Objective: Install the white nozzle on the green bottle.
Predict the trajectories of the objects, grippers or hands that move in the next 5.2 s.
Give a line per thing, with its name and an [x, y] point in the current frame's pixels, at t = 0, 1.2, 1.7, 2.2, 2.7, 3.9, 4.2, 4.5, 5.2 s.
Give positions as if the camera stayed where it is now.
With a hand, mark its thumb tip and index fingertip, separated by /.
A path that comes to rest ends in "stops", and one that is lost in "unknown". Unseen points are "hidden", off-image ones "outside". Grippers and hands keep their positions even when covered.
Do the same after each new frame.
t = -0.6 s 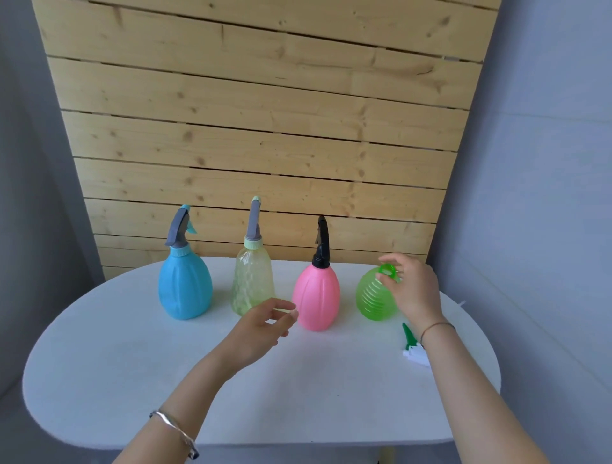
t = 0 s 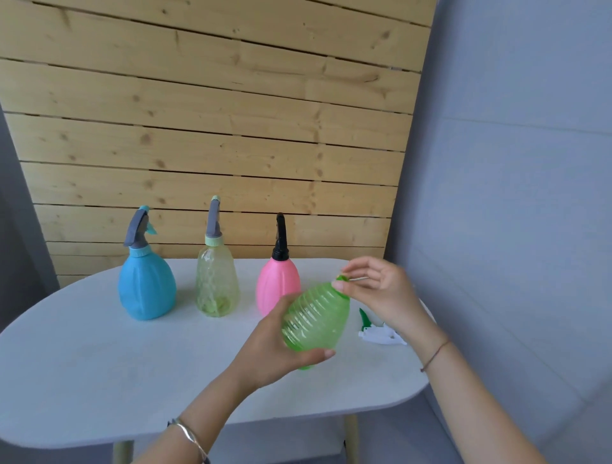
green ribbed translucent bottle: [316, 320] [275, 310] [242, 306] [256, 313] [250, 320] [248, 301] [249, 302] [244, 297] [243, 292]
white spray nozzle with green trigger: [379, 333] [385, 239] [381, 212] [318, 251] [309, 254] [311, 251] [316, 250] [316, 250] [316, 257]
left hand: [334, 354]/[313, 293] [290, 337]/[271, 290] [257, 334]/[235, 286] [266, 344]/[251, 286] [255, 347]/[255, 295] [217, 278]/[244, 290] [218, 277]/[233, 267] [227, 282]/[243, 282] [222, 285]/[236, 279]
right hand: [334, 284]/[341, 271] [391, 229]/[374, 226] [397, 207]/[368, 199] [298, 261]/[293, 251] [286, 285]/[283, 270] [289, 268]/[288, 271] [291, 267]/[290, 269] [289, 266]/[288, 269] [286, 274]/[288, 277]

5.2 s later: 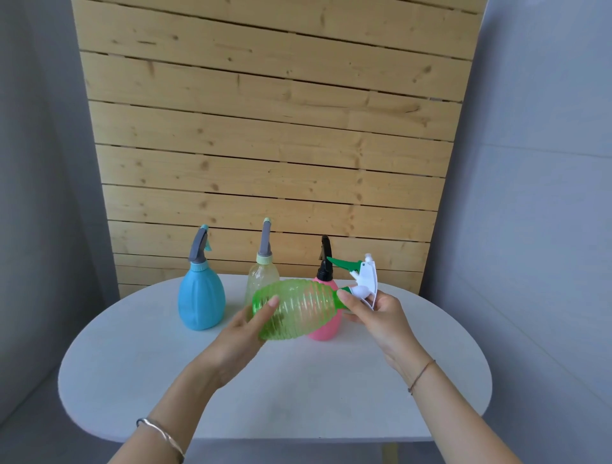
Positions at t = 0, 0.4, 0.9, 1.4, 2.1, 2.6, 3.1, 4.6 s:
green ribbed translucent bottle: [295, 309] [300, 322] [305, 321] [304, 315] [304, 309] [309, 309] [308, 306] [382, 310]
white spray nozzle with green trigger: [364, 279] [363, 282] [356, 266] [352, 257] [351, 245] [359, 246] [358, 247] [389, 263]
left hand: [278, 301]/[286, 297] [305, 346]/[288, 302] [315, 351]/[300, 305] [313, 339]/[304, 304] [309, 329]/[308, 302] [305, 314]/[313, 312] [317, 320]/[309, 302] [332, 331]/[297, 297]
right hand: [336, 294]/[336, 297] [336, 297]/[338, 303] [341, 280]/[330, 275] [332, 271]/[326, 267] [332, 258]/[315, 259] [336, 255]/[316, 251] [338, 252]/[323, 256] [366, 321]/[390, 295]

